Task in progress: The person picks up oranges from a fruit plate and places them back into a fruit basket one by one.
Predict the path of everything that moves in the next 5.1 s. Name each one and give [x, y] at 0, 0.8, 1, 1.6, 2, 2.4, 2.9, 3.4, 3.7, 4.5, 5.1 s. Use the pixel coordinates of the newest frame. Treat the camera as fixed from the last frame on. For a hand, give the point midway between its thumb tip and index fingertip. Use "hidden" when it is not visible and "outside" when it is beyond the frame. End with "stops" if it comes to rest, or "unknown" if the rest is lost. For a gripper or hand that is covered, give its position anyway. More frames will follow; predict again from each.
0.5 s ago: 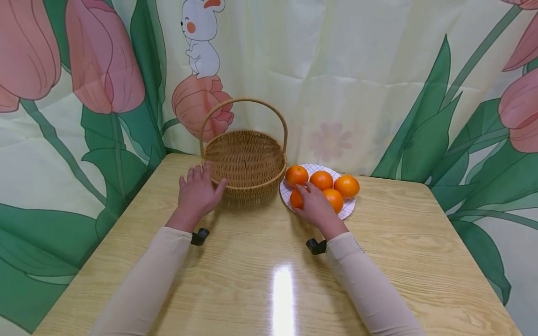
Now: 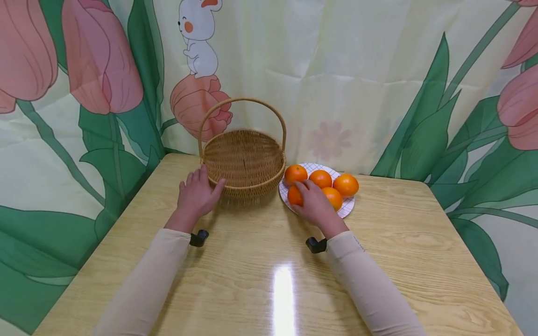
small dark orange: [298, 196] [297, 176] [296, 171] [287, 163] [280, 161] [271, 160] [263, 164] [256, 169] [253, 172] [237, 179] [237, 179]
right hand: [296, 194] [296, 175] [296, 170] [288, 161] [281, 158] [272, 156] [264, 162] [257, 166] [254, 170] [266, 169] [283, 172]

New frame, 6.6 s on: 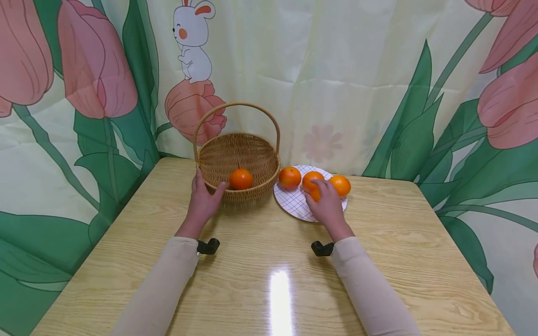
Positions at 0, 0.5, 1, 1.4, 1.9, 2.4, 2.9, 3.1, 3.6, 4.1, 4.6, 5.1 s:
large light orange: [321, 198] [321, 198] [319, 198] [318, 198] [312, 195] [304, 189] [298, 184] [295, 182] [288, 174] [281, 167] [273, 163] [265, 164]
right hand: [311, 188] [318, 192] [317, 196] [316, 197] [311, 192] [302, 187] [296, 180] [294, 178] [287, 171] [278, 164] [270, 160] [262, 160]

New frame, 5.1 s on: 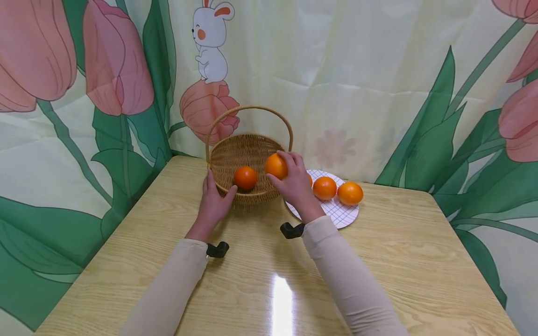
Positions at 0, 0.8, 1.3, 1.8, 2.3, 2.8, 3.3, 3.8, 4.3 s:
large light orange: [277, 167] [268, 170] [267, 174] [262, 183] stops
right hand: [275, 163] [265, 167] [263, 171] [267, 173] [278, 171] [289, 169] [297, 170] [299, 172] [298, 176]

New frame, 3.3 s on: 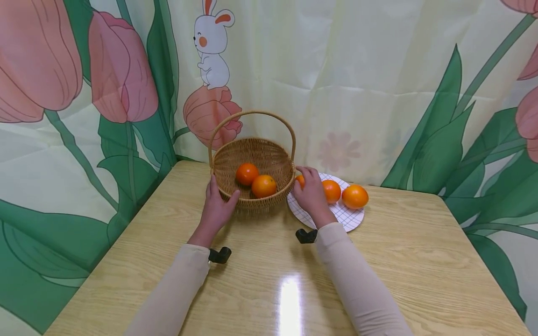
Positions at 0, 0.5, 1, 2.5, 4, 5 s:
large orange: [305, 184] [305, 184] [304, 183] [304, 182] [304, 172] [279, 170]
right hand: [299, 174] [302, 176] [301, 179] [302, 182] [304, 170] [279, 168]

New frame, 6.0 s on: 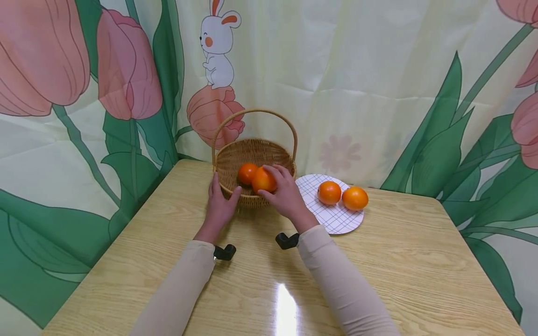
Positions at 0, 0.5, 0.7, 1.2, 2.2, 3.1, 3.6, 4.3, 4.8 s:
large orange: [265, 180] [244, 179] stops
right hand: [262, 179] [263, 180] [268, 181] [279, 181] [300, 180] [318, 180] [320, 186] [324, 190] [322, 191]

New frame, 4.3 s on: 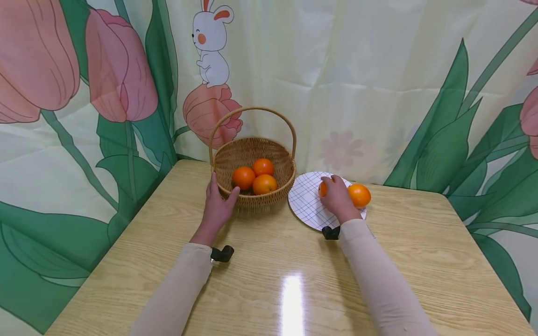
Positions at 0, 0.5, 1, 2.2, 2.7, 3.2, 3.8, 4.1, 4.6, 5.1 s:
medium orange: [330, 189] [327, 190] [324, 188] [306, 176] [296, 170] [287, 166] [275, 168] [270, 172] [263, 179] [259, 184]
right hand: [325, 189] [323, 189] [319, 185] [302, 173] [293, 168] [285, 164] [272, 167] [267, 171] [261, 177] [258, 179]

